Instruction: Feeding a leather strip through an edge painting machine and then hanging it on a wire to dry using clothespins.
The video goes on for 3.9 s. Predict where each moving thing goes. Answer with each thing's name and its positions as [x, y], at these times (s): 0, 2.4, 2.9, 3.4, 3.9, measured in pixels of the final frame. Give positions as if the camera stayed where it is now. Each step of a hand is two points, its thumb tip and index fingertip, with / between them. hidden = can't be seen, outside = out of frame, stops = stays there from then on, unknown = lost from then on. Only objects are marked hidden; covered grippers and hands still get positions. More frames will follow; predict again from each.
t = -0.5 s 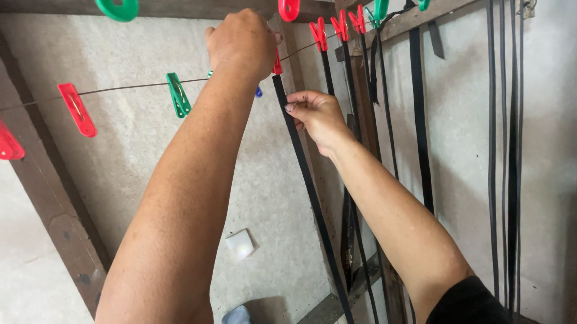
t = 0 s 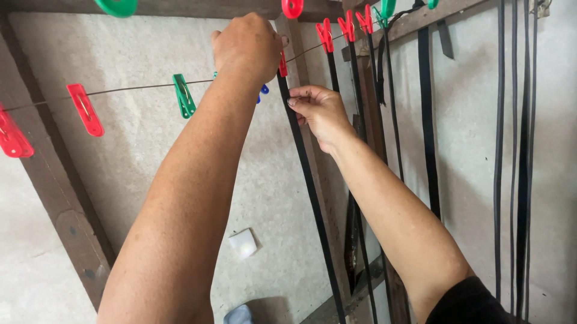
black leather strip: [313, 196] hidden hidden [321, 194] [325, 191]
red clothespin: [282, 63] [290, 47] [295, 48] [305, 51] hidden
left hand: [282, 35]/[269, 54] [289, 9]/[273, 33] unknown

